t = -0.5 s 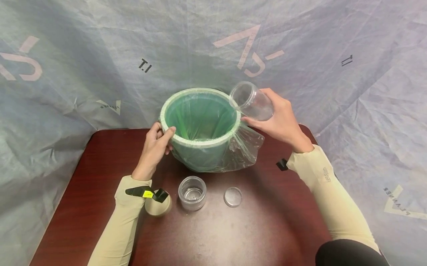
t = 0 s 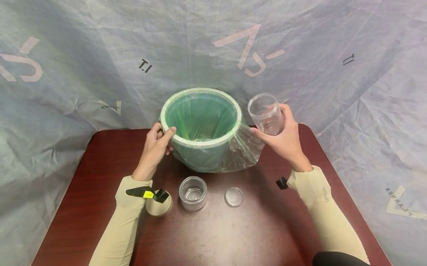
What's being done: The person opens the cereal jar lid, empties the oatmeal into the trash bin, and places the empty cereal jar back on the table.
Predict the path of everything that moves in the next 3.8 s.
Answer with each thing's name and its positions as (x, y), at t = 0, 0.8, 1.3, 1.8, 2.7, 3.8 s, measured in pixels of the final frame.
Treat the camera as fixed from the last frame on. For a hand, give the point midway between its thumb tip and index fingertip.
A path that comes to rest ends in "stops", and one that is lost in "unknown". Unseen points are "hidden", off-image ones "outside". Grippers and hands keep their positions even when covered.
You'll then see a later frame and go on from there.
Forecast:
tall clear plastic cereal jar: (266, 115) (271, 136) (268, 147) (267, 155) (269, 169) (268, 181)
right hand: (262, 119) (266, 141) (263, 152) (260, 159) (261, 171) (259, 184)

